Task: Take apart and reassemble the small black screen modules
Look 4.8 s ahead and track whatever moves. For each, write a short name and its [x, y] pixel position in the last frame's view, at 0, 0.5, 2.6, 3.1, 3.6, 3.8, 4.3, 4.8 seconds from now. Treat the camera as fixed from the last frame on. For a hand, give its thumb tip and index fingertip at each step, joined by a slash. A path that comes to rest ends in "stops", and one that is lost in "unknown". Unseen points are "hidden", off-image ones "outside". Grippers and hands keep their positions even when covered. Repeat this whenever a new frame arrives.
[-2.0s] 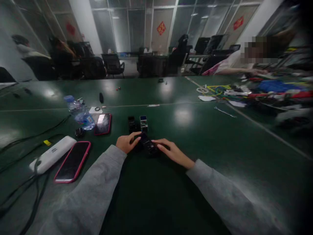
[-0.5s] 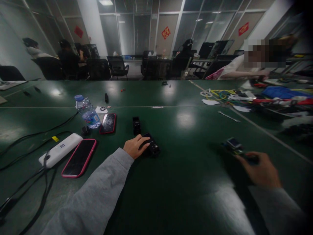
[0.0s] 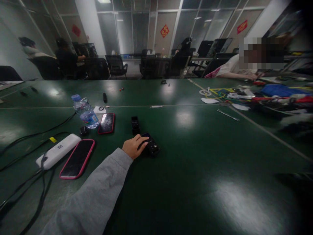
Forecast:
black module casing: [135, 125] [135, 125] hidden hidden [257, 163] [206, 145] [160, 138] [160, 138]
left hand: [146, 143]/[148, 138] [132, 130]/[131, 126] [138, 133]/[140, 130] [138, 133]/[141, 131] [142, 136]/[142, 131] [144, 139]/[142, 132] stops

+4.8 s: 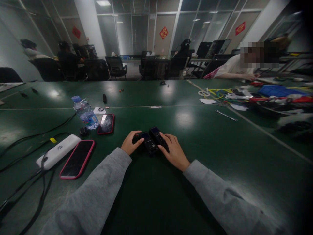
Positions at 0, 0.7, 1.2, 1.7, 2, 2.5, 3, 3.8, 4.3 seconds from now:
black module casing: [149, 144] [146, 139] [145, 138] stops
left hand: [143, 139]/[141, 132] [146, 144]/[142, 131] [148, 150]/[145, 132] [147, 150]/[146, 132] [147, 150]/[146, 132] [147, 150]/[146, 131] [147, 150]/[144, 130] [148, 151]/[150, 137] [148, 149]/[150, 137]
right hand: [160, 146]/[161, 133] [157, 151]/[157, 137] [158, 149]/[156, 137] [158, 149]/[155, 138] [158, 148]/[155, 137] [158, 149]/[155, 136] [158, 150]/[153, 140] [158, 149]/[156, 136] [157, 150]/[153, 138]

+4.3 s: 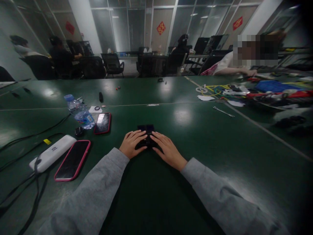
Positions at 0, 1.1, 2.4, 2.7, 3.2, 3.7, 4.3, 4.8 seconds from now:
black module casing: [151, 134] [159, 128] [179, 122] [179, 122] [169, 119] [165, 123] stops
black module casing: [142, 134] [136, 128] [133, 127] stops
left hand: [146, 147]/[148, 136] [140, 139]/[141, 130] [125, 134]/[128, 123] [127, 136]/[129, 128] stops
right hand: [155, 148]/[150, 136] [161, 139]/[160, 128] [179, 129]/[184, 121] [179, 128]/[184, 120] [171, 128]/[174, 119] [163, 129]/[167, 124] [162, 130]/[165, 120] [127, 139]/[131, 124]

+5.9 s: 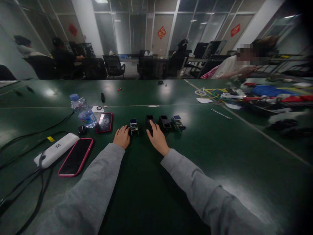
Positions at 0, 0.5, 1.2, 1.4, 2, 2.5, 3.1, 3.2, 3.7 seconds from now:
left hand: [128, 135]/[129, 128] [127, 135]/[129, 128] [134, 134]/[130, 127] stops
right hand: [148, 130]/[150, 121] [146, 132]/[149, 122] [146, 132]/[147, 124] [147, 132]/[147, 124] [147, 131]/[147, 124] [147, 131]/[147, 124] [162, 128]/[164, 122] [161, 129]/[163, 122] [177, 127]/[182, 119]

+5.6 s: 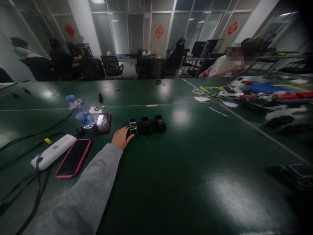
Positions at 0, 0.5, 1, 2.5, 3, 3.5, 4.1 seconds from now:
black module casing: [160, 123] [160, 123] [160, 123] hidden hidden [235, 160] [143, 151]

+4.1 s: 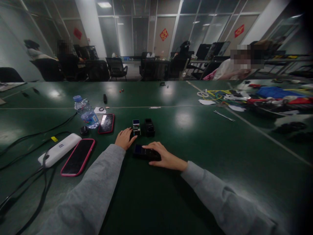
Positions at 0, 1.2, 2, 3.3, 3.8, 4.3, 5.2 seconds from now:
black module casing: [150, 127] [150, 127] [155, 130] [175, 138] hidden hidden hidden
circuit board with small screen: [136, 127] [136, 127] [136, 127] [136, 127] [136, 127] [136, 127] [143, 128]
right hand: [151, 164]/[144, 147] [152, 140]/[150, 133] [156, 135]/[157, 127] [178, 144]/[181, 136] unknown

